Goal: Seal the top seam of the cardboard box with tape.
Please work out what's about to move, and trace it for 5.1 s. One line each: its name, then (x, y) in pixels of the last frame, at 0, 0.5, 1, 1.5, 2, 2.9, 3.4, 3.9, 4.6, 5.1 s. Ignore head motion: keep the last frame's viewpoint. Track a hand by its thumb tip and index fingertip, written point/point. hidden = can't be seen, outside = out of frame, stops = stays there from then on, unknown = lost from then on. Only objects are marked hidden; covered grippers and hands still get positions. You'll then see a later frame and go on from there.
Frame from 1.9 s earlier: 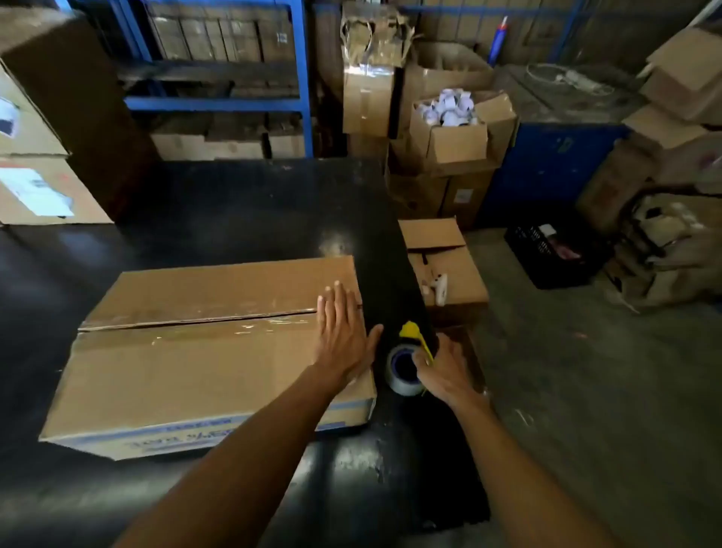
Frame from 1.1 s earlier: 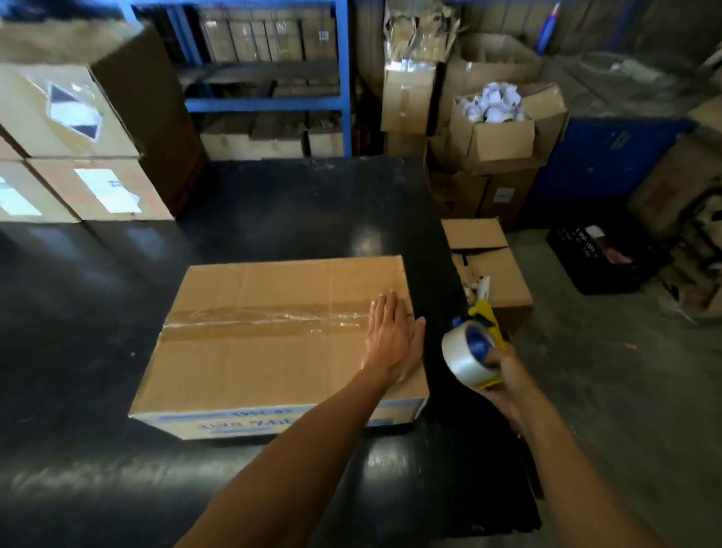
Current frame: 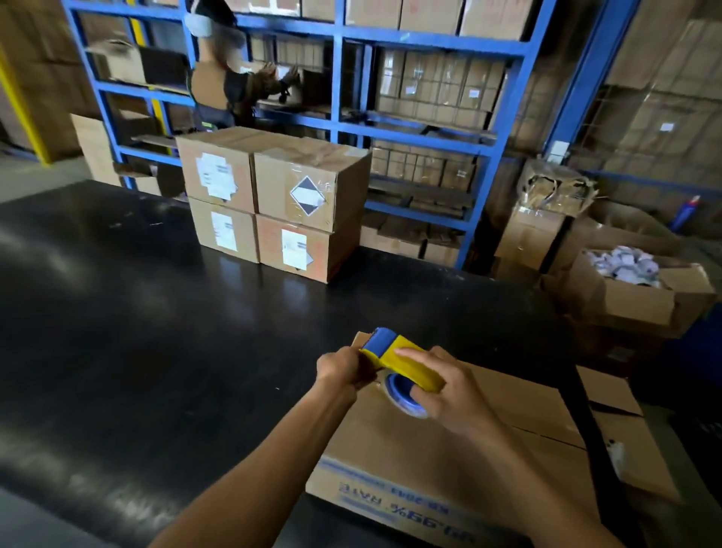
yellow and blue tape dispenser: (403, 371) (431, 379) (429, 390) (426, 390) (428, 393) (486, 409) (500, 416) (518, 421) (569, 432) (630, 462)
left hand: (361, 357)/(366, 357) (321, 358)/(329, 365) (329, 375)/(331, 382) (326, 390)/(306, 388) (358, 360)/(334, 358) (347, 353)/(335, 376) (437, 383)/(408, 359) (442, 383)/(410, 358) (505, 394)/(463, 373) (506, 394)/(466, 371)
right hand: (415, 389)/(396, 349) (431, 393)/(415, 366) (430, 404)/(415, 377) (426, 398)/(410, 376) (425, 398)/(408, 376) (484, 415)/(463, 396) (497, 420)/(474, 401) (518, 425)/(493, 407) (566, 438)/(538, 416) (639, 479)/(605, 452)

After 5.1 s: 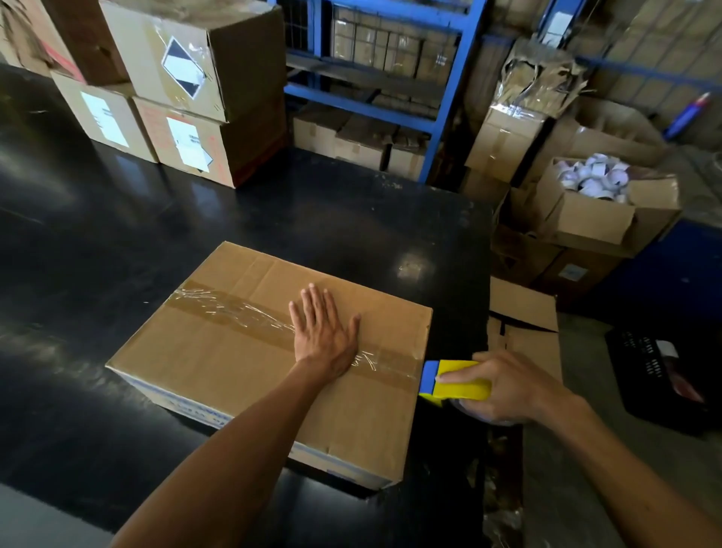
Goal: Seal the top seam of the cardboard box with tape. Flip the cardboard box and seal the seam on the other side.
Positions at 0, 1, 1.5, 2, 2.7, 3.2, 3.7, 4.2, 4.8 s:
brown cardboard box with blue print: (282, 356) (318, 344) (351, 361) stops
yellow and blue tape dispenser: (457, 384) (468, 325) (390, 371) (376, 437) (257, 455) (313, 495) (323, 496) (328, 489) (326, 486)
left hand: (357, 313)/(326, 288) (386, 438)/(396, 350) (340, 481)/(376, 407) (355, 459)/(377, 406) (259, 394)/(271, 394) (211, 399)/(202, 365) (225, 410)/(221, 388) (210, 406)/(215, 379) (278, 444)/(301, 410)
right hand: (459, 401)/(437, 374) (473, 308)/(483, 286) (394, 358)/(409, 331) (379, 423)/(401, 385) (262, 484)/(255, 431) (309, 535)/(295, 472) outside/(304, 469) (326, 547)/(312, 483) (322, 543)/(316, 484)

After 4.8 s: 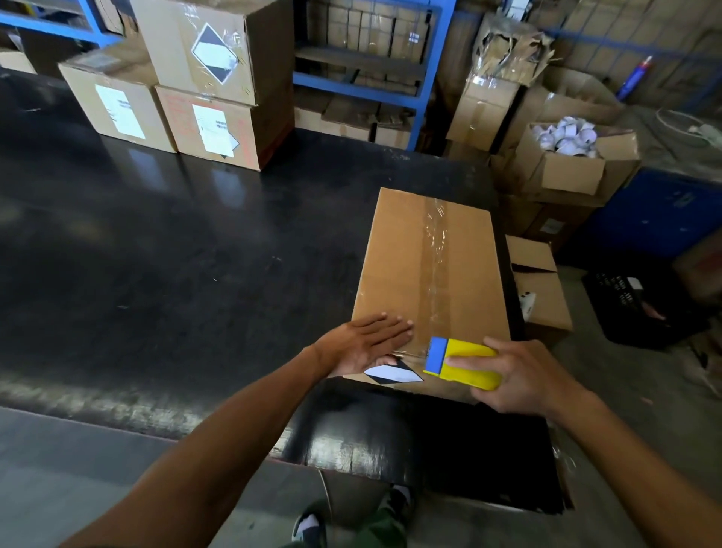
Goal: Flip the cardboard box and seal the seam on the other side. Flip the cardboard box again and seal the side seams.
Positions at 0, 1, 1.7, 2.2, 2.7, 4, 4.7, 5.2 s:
brown cardboard box with blue print: (431, 289) (431, 289) (431, 289) (431, 289) (431, 289) (404, 320) (386, 294) (428, 300)
yellow and blue tape dispenser: (463, 364) (532, 384) (582, 392) (531, 393) (575, 362) (508, 303) (521, 297) (498, 307)
left hand: (394, 358)/(408, 329) (390, 359)/(401, 324) (452, 370)/(467, 332) (454, 367)/(466, 334) (518, 352)/(481, 312) (421, 384)/(426, 305) (476, 366)/(446, 306) (404, 381)/(421, 316)
right hand: (474, 397)/(451, 367) (550, 419)/(517, 378) (598, 430)/(569, 390) (538, 429)/(522, 408) (565, 397)/(562, 361) (510, 289)/(517, 273) (528, 276)/(535, 262) (499, 291)/(505, 271)

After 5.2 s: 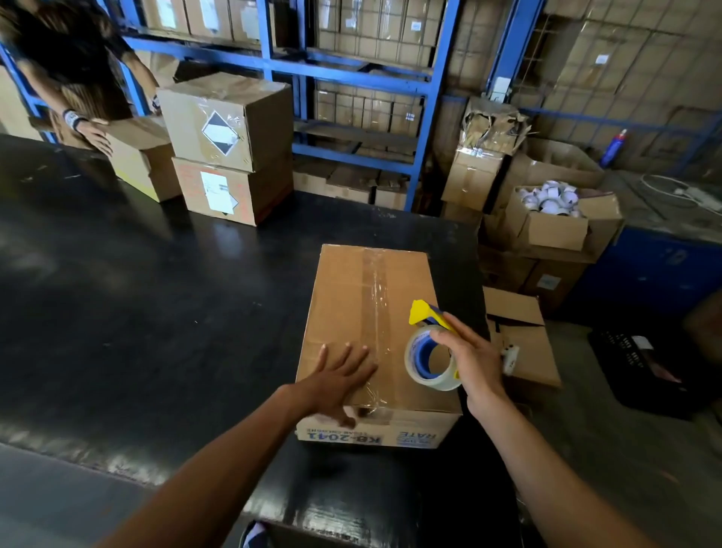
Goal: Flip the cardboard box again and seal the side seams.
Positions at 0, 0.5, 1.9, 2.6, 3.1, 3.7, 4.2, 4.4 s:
yellow and blue tape dispenser: (433, 348) (434, 375) (365, 393) (361, 405) (354, 401) (353, 399) (353, 397) (390, 406)
left hand: (353, 424)/(374, 359) (361, 412)/(374, 360) (316, 371)/(308, 363) (288, 388)/(278, 373) (286, 387)/(277, 377) (301, 380)/(302, 343) (318, 400)/(329, 367) (317, 401)/(329, 366)
right hand: (432, 332)/(441, 314) (424, 359)/(431, 335) (368, 420)/(356, 376) (366, 428)/(345, 397) (357, 423)/(339, 392) (357, 421)/(338, 391) (353, 423)/(337, 392) (400, 436)/(379, 403)

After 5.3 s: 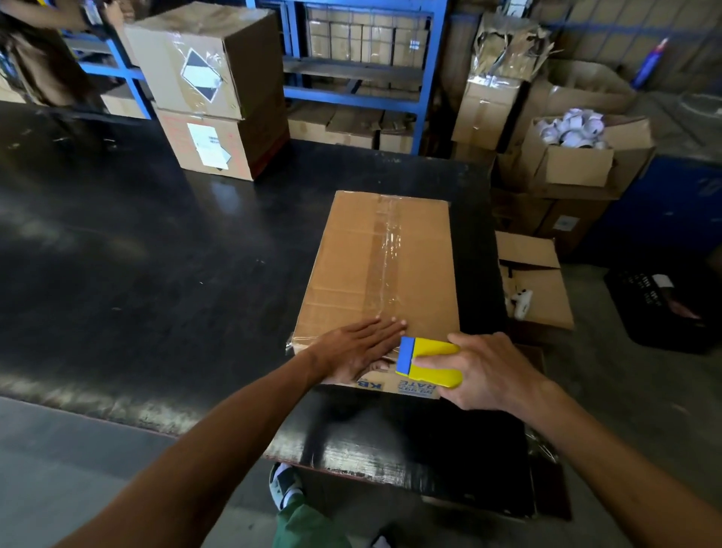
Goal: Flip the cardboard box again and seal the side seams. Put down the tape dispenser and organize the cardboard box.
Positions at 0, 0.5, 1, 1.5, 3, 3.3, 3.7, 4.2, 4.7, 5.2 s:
brown cardboard box with blue print: (380, 288) (380, 288) (380, 288) (380, 288) (322, 267) (317, 259) (329, 259) (332, 256) (331, 253) (333, 260)
yellow and blue tape dispenser: (431, 362) (502, 375) (493, 386) (494, 367) (479, 380) stops
left hand: (385, 363)/(398, 328) (386, 363)/(400, 327) (387, 362)/(401, 327) (473, 348)/(434, 306) (292, 353)/(297, 274) (308, 324)/(279, 264) (265, 302)/(284, 240) (283, 296)/(291, 234) (287, 293)/(292, 231) (291, 297)/(291, 242)
right hand: (438, 394)/(417, 362) (516, 415)/(492, 381) (501, 433)/(487, 400) (499, 359)/(507, 349) (330, 303)/(358, 290) (330, 284)/(360, 258) (349, 272)/(382, 260) (374, 285)/(408, 269) (373, 285)/(407, 267) (380, 286)/(411, 269)

